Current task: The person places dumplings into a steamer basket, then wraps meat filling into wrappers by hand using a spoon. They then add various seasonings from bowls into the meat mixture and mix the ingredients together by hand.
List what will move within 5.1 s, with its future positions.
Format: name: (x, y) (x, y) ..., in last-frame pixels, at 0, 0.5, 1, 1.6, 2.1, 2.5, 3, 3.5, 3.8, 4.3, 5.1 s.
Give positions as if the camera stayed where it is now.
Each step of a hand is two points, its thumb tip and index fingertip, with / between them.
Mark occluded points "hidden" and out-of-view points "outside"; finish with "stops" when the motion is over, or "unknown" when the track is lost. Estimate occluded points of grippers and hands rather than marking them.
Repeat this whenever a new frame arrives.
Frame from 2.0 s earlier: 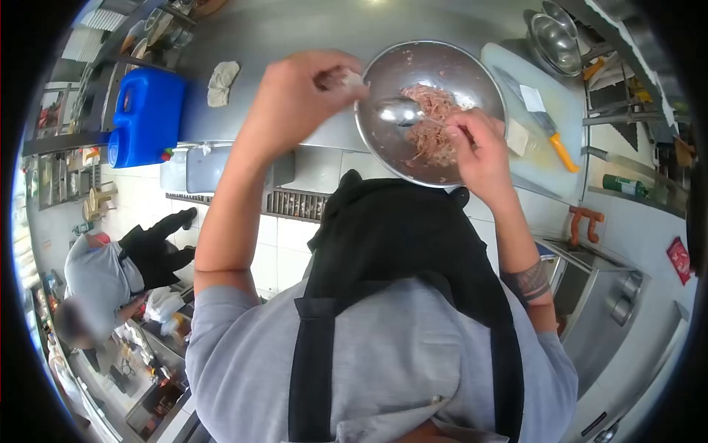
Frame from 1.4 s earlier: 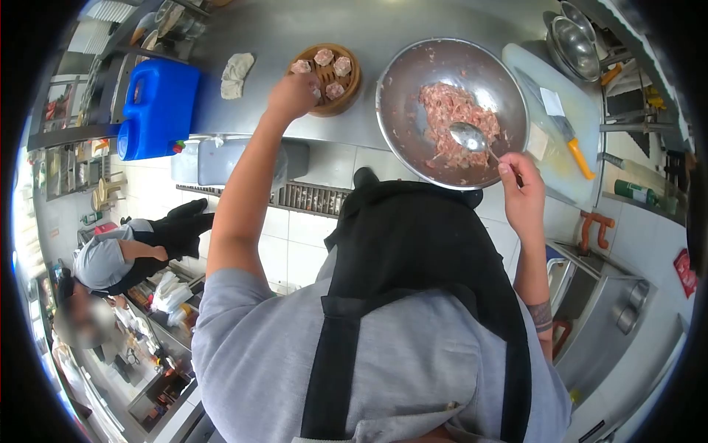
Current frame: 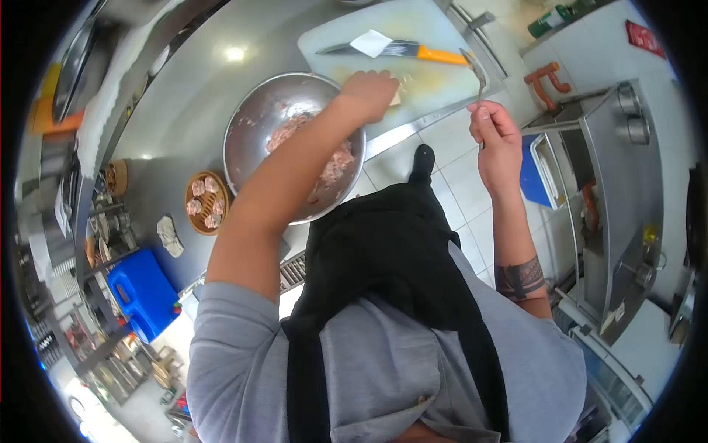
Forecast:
metal spoon: (481, 86) (491, 97) (478, 94) (411, 62) (422, 59) (414, 60) (407, 54) (344, 74) (261, 112) (224, 158) hidden
square wrapper made into a meat dumpling: (394, 96) (389, 97) (389, 92) (392, 82) (391, 86) (385, 97) (324, 88) (305, 126) (299, 139) (267, 169) (255, 176)
left hand: (381, 104)/(388, 91) (378, 97)/(383, 93) (385, 84)/(382, 83) (387, 91)/(385, 84) (381, 87)/(387, 70) (378, 95)/(382, 68) (297, 94)/(296, 74) (259, 137)/(264, 113) (249, 160)/(257, 137) (255, 189)/(247, 173) (249, 190)/(245, 181)
right hand: (481, 109)/(469, 107) (490, 120)/(479, 119) (466, 117)/(459, 118) (396, 87)/(390, 88) (402, 85)/(398, 89) (397, 82)/(402, 92) (394, 84)/(407, 87) (348, 110)/(345, 115) (273, 155)/(280, 151) (240, 188)/(248, 183) (320, 181)/(326, 178)

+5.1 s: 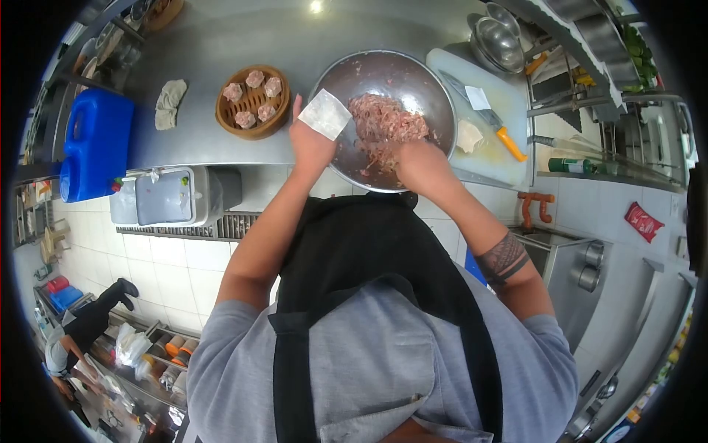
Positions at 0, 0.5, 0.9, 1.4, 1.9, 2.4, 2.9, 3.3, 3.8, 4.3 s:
metal spoon: hidden hidden hidden (368, 141) (371, 139) (359, 155) (397, 132) (403, 124) (407, 115) (427, 124)
square wrapper made into a meat dumpling: (325, 114) (326, 115) (326, 115) (325, 115) (325, 116) (324, 116) (327, 103) (365, 110) (372, 113) (379, 120)
left hand: (336, 120)/(340, 111) (334, 124)/(342, 111) (336, 120)/(339, 109) (336, 120)/(339, 109) (336, 121)/(340, 109) (337, 122)/(340, 111) (340, 109)/(340, 94) (387, 118)/(381, 103) (393, 123)/(392, 104) (400, 131)/(397, 116)
right hand: (404, 164)/(405, 165) (407, 168)/(399, 157) (385, 149)/(388, 144) (392, 162)/(388, 157) (400, 157)/(394, 154) (378, 165)/(368, 161) (430, 146)/(412, 137) (436, 142)/(416, 131) (434, 150)/(421, 125) (464, 163)/(452, 137)

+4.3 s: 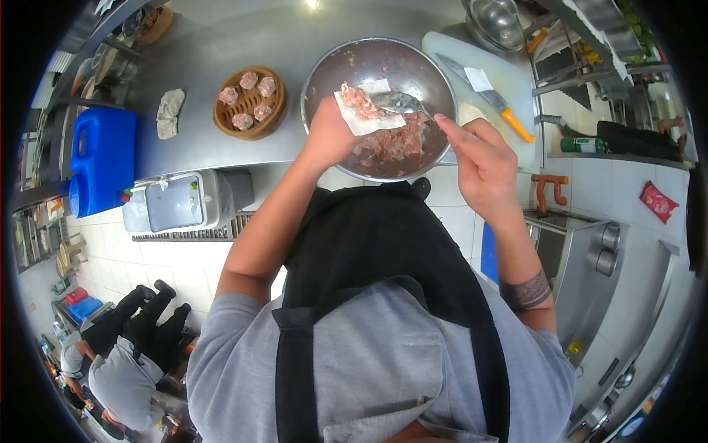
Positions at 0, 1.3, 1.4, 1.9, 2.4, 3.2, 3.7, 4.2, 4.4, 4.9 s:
metal spoon: (416, 109) (406, 124) (408, 122) (407, 122) (413, 104) (417, 100) (408, 99) (400, 119) (404, 124) (442, 104)
square wrapper made into a meat dumpling: (367, 109) (384, 116) (387, 117) (385, 124) (384, 128) (392, 137) (382, 141) (396, 160) (391, 152) (372, 119)
left hand: (390, 118)/(387, 103) (407, 132)/(400, 102) (408, 131)/(400, 100) (403, 134)/(398, 115) (400, 137)/(401, 118) (413, 155)/(412, 130) (407, 157)/(403, 134) (410, 186)/(418, 158) (405, 179)/(408, 152) (404, 137)/(393, 106)
right hand: (460, 146)/(442, 119) (425, 164)/(423, 140) (427, 165)/(423, 141) (437, 159)/(428, 135) (443, 145)/(436, 122) (421, 137)/(415, 144) (417, 137)/(416, 136) (439, 129)/(434, 127) (442, 137)/(438, 134) (473, 150)/(470, 134)

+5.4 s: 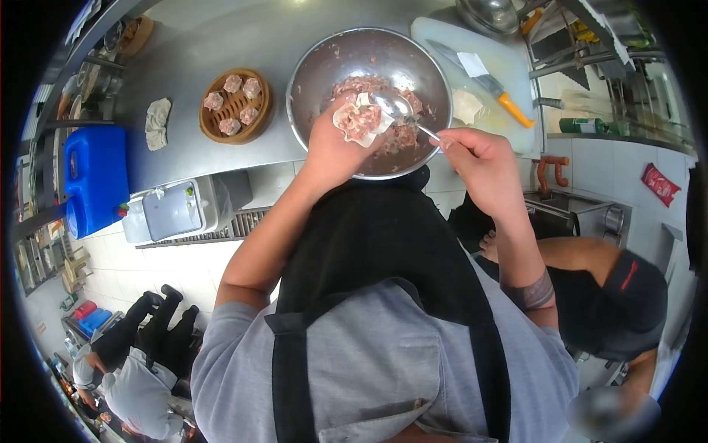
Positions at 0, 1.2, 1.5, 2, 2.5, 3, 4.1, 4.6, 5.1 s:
metal spoon: (412, 120) (414, 107) (389, 123) (418, 110) (427, 61) (373, 70) (401, 67) (415, 118) (418, 111)
square wrapper made into a meat dumpling: (361, 120) (337, 114) (343, 109) (338, 115) (343, 110) (366, 135) (350, 128) (335, 119) (320, 117)
left hand: (392, 131)/(373, 108) (382, 119)/(370, 108) (383, 130)/(367, 99) (385, 125)/(367, 104) (389, 134)/(386, 111) (411, 148)/(386, 104) (391, 135)/(378, 117) (376, 132)/(363, 105) (367, 128)/(353, 107)
right hand: (448, 141)/(441, 138) (474, 156)/(459, 129) (457, 148)/(436, 133) (489, 146)/(473, 126) (457, 114)/(443, 114) (414, 115)/(394, 118) (445, 124)/(425, 119) (478, 149)/(457, 125) (479, 145)/(458, 120)

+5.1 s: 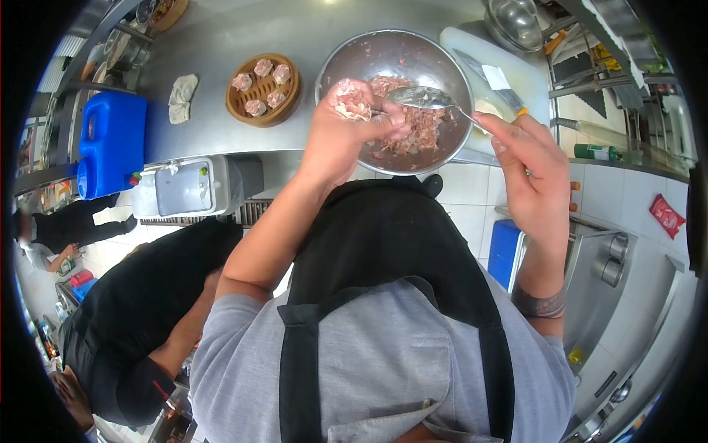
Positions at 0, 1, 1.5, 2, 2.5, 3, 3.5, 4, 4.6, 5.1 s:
metal spoon: (447, 103) (464, 124) (457, 128) (457, 129) (439, 142) (421, 139) (454, 149) (472, 128) (435, 109) (438, 111)
square wrapper made into a meat dumpling: (353, 101) (373, 108) (357, 97) (354, 98) (352, 94) (375, 96) (401, 132) (361, 93) (375, 101) (381, 100)
left hand: (396, 116)/(385, 96) (404, 106)/(386, 91) (395, 98)/(379, 84) (395, 101)/(378, 89) (383, 88)/(374, 79) (412, 90)/(398, 102) (441, 190)/(446, 158) (419, 105)/(395, 97) (422, 114)/(396, 99) (419, 115)/(401, 92)
right hand: (501, 141)/(483, 115) (499, 164)/(489, 142) (492, 166)/(481, 145) (492, 167)/(481, 147) (476, 173)/(468, 154) (449, 161)/(451, 149) (454, 159)/(456, 146) (484, 156)/(482, 143) (503, 153)/(478, 123) (505, 153)/(479, 126)

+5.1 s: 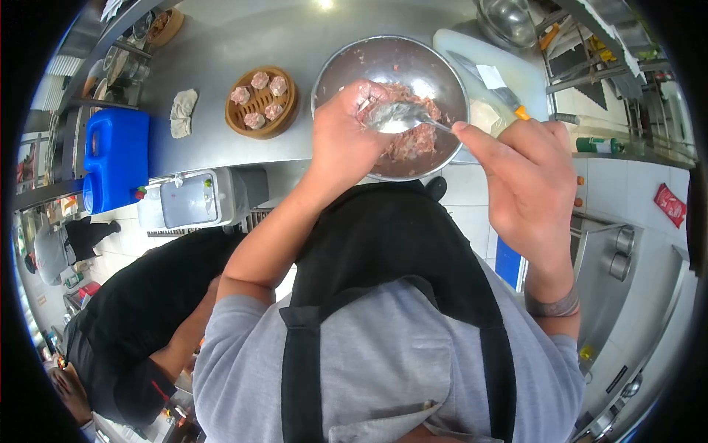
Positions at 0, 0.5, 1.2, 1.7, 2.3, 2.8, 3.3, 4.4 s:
metal spoon: (423, 119) (432, 138) (434, 140) (429, 135) (439, 136) (416, 132) (404, 140) (431, 146)
square wrapper made into a meat dumpling: (371, 110) (360, 82) (404, 115) (396, 124) (380, 114) (369, 121) (235, 93) (243, 113)
left hand: (409, 122)/(389, 101) (384, 74)/(391, 79) (417, 164)/(433, 93) (414, 178)/(429, 126) (434, 141)/(423, 128) (391, 151)/(391, 102) (253, 97)/(242, 82) (245, 122)/(242, 107)
right hand: (493, 156)/(464, 131) (469, 162)/(466, 152) (450, 154)/(453, 145) (447, 146)/(447, 138) (445, 145)/(445, 135) (439, 143)/(437, 134) (432, 149)/(431, 143) (454, 167)/(450, 161)

